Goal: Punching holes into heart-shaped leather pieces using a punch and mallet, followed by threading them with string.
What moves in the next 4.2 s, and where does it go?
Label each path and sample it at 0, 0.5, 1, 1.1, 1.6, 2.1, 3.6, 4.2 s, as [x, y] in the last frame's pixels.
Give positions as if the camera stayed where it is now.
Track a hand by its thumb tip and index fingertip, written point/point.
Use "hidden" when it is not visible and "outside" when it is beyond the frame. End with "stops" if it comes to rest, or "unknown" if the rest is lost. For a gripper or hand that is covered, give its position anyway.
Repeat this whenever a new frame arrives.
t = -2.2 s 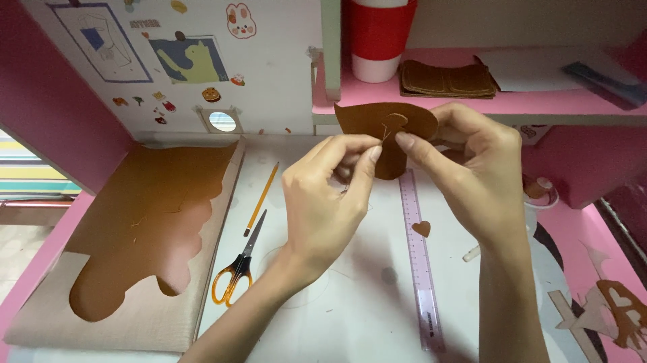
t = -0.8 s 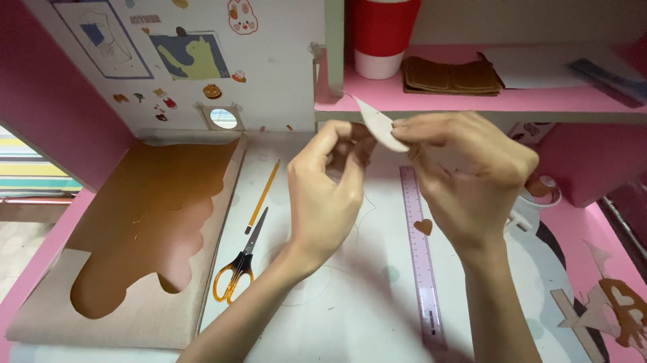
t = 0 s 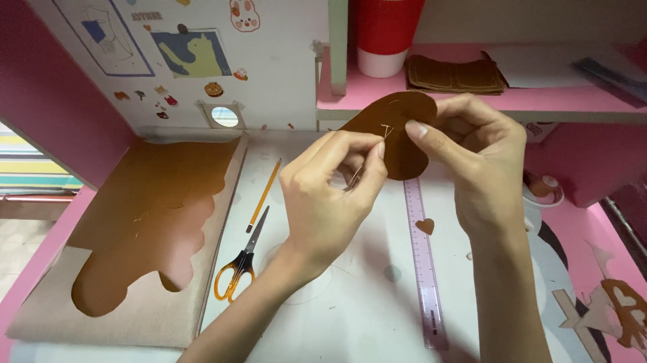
large brown leather heart with small heart patch: [396, 131] [397, 140] [391, 136] [389, 136] [385, 125] [367, 139] [374, 148] [363, 166]
sewing needle with tan thread: [385, 136] [383, 138] [377, 139] [376, 140] [379, 129] [378, 111] [373, 158] [351, 144]
left hand: [374, 148]/[380, 158] [376, 147]/[379, 152] [364, 147]/[373, 145] [362, 147]/[371, 146] [372, 142]/[367, 165] [355, 150]/[357, 166] [347, 151]/[367, 131] [343, 122]/[350, 138]
right hand: [409, 126]/[422, 119] [410, 127]/[410, 125] [429, 143]/[398, 130] [423, 140]/[395, 132] [403, 119]/[406, 117] [396, 138]/[378, 134] [396, 137]/[389, 160] [370, 156]/[373, 159]

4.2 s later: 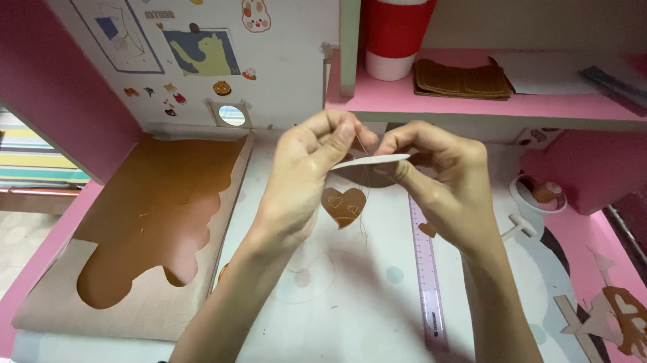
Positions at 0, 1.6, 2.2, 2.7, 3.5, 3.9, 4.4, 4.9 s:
large brown leather heart with small heart patch: [372, 166] hidden [515, 155] [484, 170] [477, 170] [458, 163] [436, 165] [433, 170]
sewing needle with tan thread: [361, 144] hidden [381, 130] [457, 169] [451, 171] [431, 170] [418, 163] [435, 168]
left hand: [354, 122]/[360, 139] [19, 153]/[35, 181] [368, 121]/[375, 125] [433, 182]/[440, 183] [431, 178]/[436, 183] [418, 171]/[427, 176] [406, 166]/[428, 159] [398, 174]/[421, 169]
right hand: [379, 156]/[382, 159] outside [510, 136]/[500, 136] [453, 153]/[459, 158] [464, 154]/[452, 161] [446, 123]/[440, 153] [438, 139]/[443, 143] [432, 145]/[444, 149]

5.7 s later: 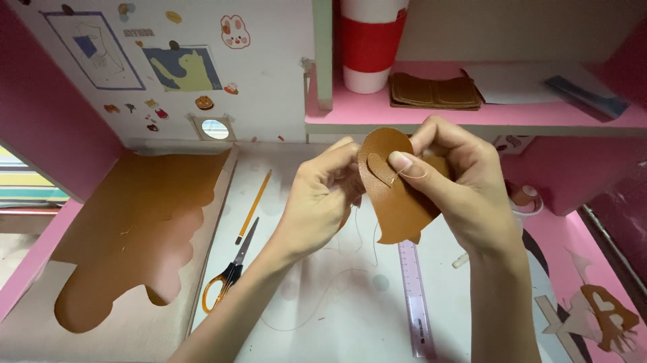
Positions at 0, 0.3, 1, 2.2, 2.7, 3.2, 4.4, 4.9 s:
large brown leather heart with small heart patch: [400, 189] [400, 183] [396, 181] [429, 159] [433, 163] [432, 163] [398, 182] [384, 177]
sewing needle with tan thread: [392, 182] [394, 173] [387, 167] [393, 169] [401, 172] [398, 172] [391, 170] [378, 164]
left hand: [372, 164]/[375, 184] [373, 177]/[387, 176] [373, 173]/[380, 180] [381, 180]/[382, 185] [387, 181]/[389, 188] [387, 180]/[386, 189] [377, 175]/[378, 175] [373, 171]/[373, 180]
right hand: [393, 156]/[419, 169] [393, 153]/[416, 164] [393, 155]/[387, 134] [404, 150]/[400, 155] [403, 147]/[401, 156] [403, 156]/[399, 157] [393, 151]/[399, 159] [382, 149]/[399, 161]

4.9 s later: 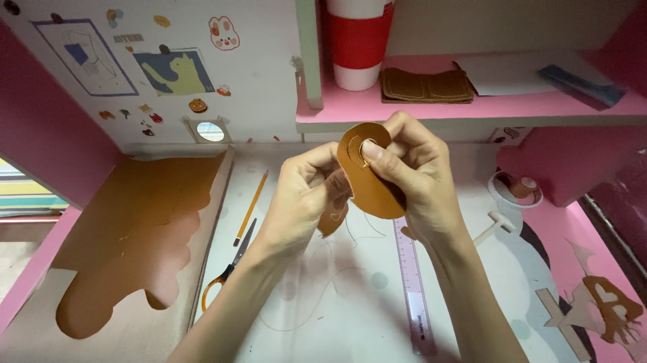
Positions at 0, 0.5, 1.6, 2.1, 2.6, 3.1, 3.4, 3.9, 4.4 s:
large brown leather heart with small heart patch: [370, 174] [374, 163] [351, 175] [403, 131] [622, 112] outside [589, 156] [386, 175] [358, 185]
sewing needle with tan thread: [364, 161] [375, 147] [343, 149] [291, 137] [110, 139] [208, 150] [270, 157] [378, 170] [348, 162]
left hand: [358, 169]/[360, 178] [352, 164]/[359, 173] [324, 156]/[351, 164] [287, 135]/[289, 148] [88, 105]/[90, 112] [68, 95]/[77, 94] [64, 85]/[81, 86] [374, 172]/[369, 192] [339, 155]/[343, 170]
right hand: [367, 146]/[385, 158] [384, 129]/[391, 137] [344, 146]/[359, 159] [413, 107]/[428, 116] outside outside outside/[608, 124] [387, 169]/[384, 166] [363, 177]/[361, 168]

